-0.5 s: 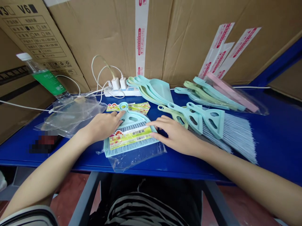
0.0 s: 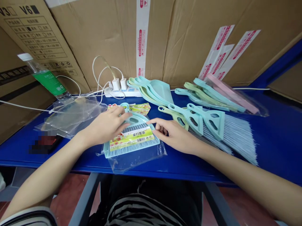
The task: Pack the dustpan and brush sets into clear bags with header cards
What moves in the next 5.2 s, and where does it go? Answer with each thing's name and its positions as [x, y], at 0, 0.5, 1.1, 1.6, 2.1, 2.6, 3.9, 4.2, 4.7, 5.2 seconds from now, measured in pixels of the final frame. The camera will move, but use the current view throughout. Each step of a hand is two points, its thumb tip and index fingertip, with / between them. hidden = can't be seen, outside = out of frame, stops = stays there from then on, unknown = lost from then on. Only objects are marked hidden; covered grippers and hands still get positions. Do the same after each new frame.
light blue dustpan and brush set in clear bag with header card: [131, 133] [132, 133] [134, 132] [139, 128] [139, 128] [140, 127] [141, 125] stops
left hand: [128, 124]/[130, 118] [129, 125]/[131, 121] [138, 144]/[141, 131] [136, 137]/[144, 132] [133, 166]/[144, 149] [128, 153]/[131, 159] [131, 131]/[128, 136] [130, 130]/[130, 131] [124, 127]/[124, 129] [127, 133]/[142, 136]
right hand: [153, 131]/[144, 127] [154, 131]/[145, 126] [158, 133]/[148, 125] [158, 131]/[156, 126] [156, 143]/[152, 140] [160, 140]/[158, 144] [163, 135]/[160, 140] [164, 135]/[154, 132] [165, 135]/[142, 134] [164, 137]/[147, 135]

